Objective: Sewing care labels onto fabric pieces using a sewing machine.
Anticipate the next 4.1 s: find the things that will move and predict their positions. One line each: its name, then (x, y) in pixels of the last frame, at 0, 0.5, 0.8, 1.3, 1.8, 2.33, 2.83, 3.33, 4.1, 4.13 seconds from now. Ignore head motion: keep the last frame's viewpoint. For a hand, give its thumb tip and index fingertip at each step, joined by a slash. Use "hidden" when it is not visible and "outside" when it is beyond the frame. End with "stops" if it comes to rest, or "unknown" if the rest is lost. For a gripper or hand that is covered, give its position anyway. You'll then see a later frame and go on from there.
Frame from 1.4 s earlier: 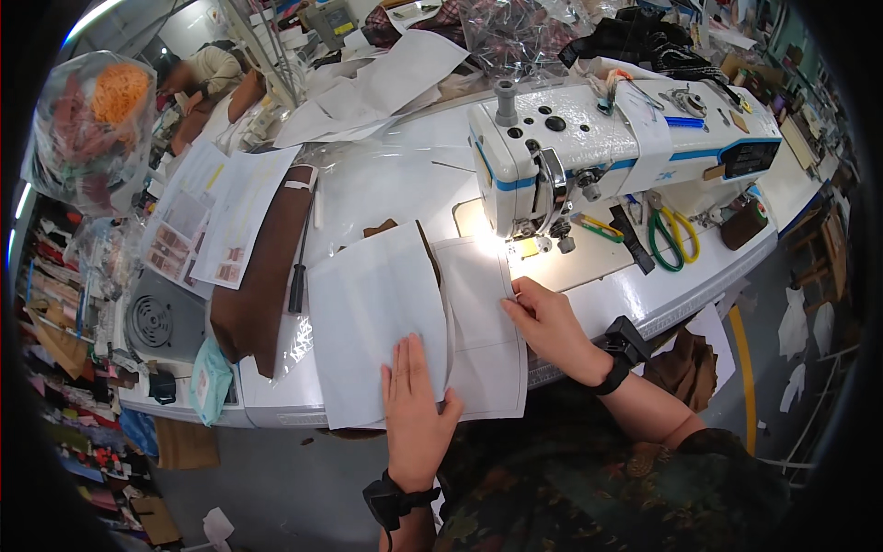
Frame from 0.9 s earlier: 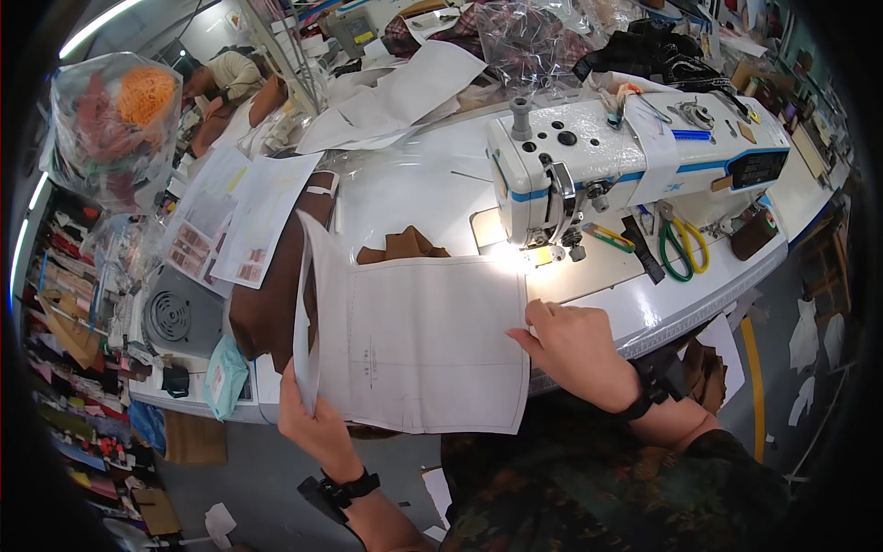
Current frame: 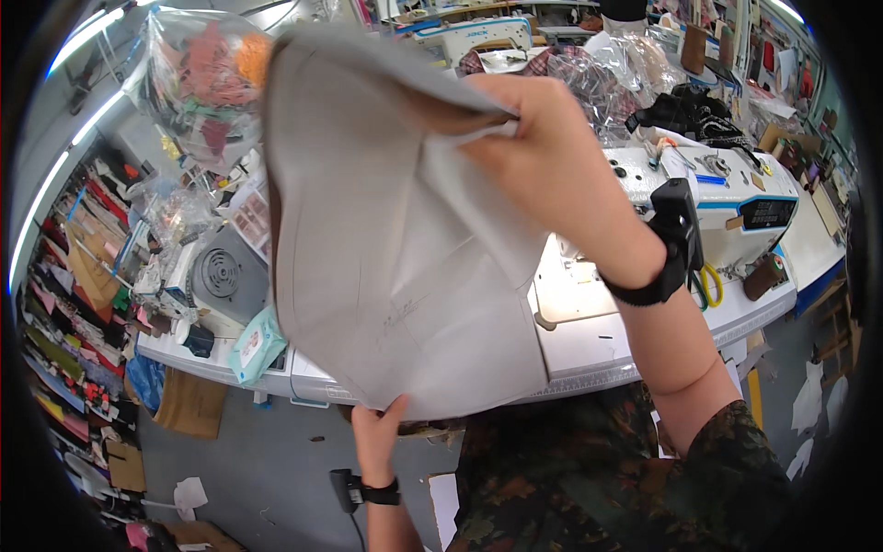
large white paper pattern: (400, 262) (353, 259) (341, 283) (347, 270) (337, 217) (334, 207) stops
brown fabric piece with black label: hidden (443, 368) (443, 368) (443, 368) (443, 368) (470, 331) (475, 273) (483, 207) (483, 292) (476, 298)
brown fabric piece with black label: (464, 252) (464, 252) (464, 252) (464, 252) (464, 252) (465, 273) (475, 241) (497, 247) stops
left hand: (399, 396)/(390, 384) (214, 364)/(210, 353) (175, 307)/(173, 300) (209, 214)/(202, 213) (219, 209)/(215, 206) (472, 337)/(459, 313) (440, 251)/(435, 251) (456, 231)/(453, 236) (314, 125)/(316, 141) (307, 148)/(308, 163)
right hand: (456, 136)/(436, 113) (471, 170)/(480, 162) (472, 242)/(478, 241) (474, 265)/(474, 268) (471, 284)/(474, 258) (491, 294)/(500, 273) (500, 257)/(504, 254) (463, 294)/(462, 277) (519, 309)/(521, 312) (526, 308)/(526, 314)

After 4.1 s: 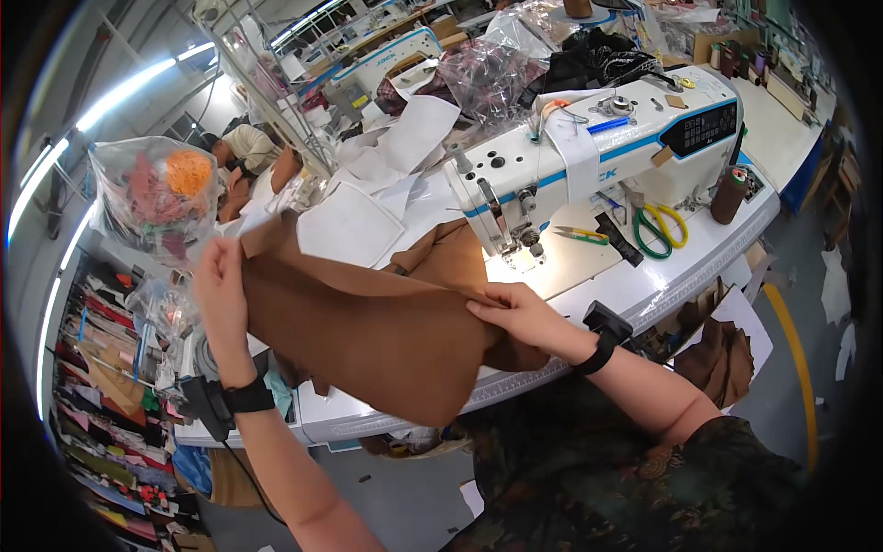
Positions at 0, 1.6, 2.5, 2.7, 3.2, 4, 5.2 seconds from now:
brown fabric piece with black label: (370, 328) (429, 362) (430, 352) (416, 351) (430, 335) (451, 346) (425, 357)
brown fabric piece with black label: (446, 255) (446, 255) (446, 255) (446, 255) (446, 255) (436, 241) (412, 199)
left hand: (234, 241)/(241, 251) (402, 327)/(419, 329) (428, 395)/(418, 382) (376, 390)/(368, 379) (343, 402)/(351, 376) (426, 221)/(417, 222) (387, 380)/(363, 361)
right hand: (467, 312)/(472, 317) (458, 371)/(417, 307) (507, 282)/(505, 286) (532, 243)/(529, 255) (567, 349)/(556, 342) (564, 368)/(556, 351) (567, 366)/(559, 345)

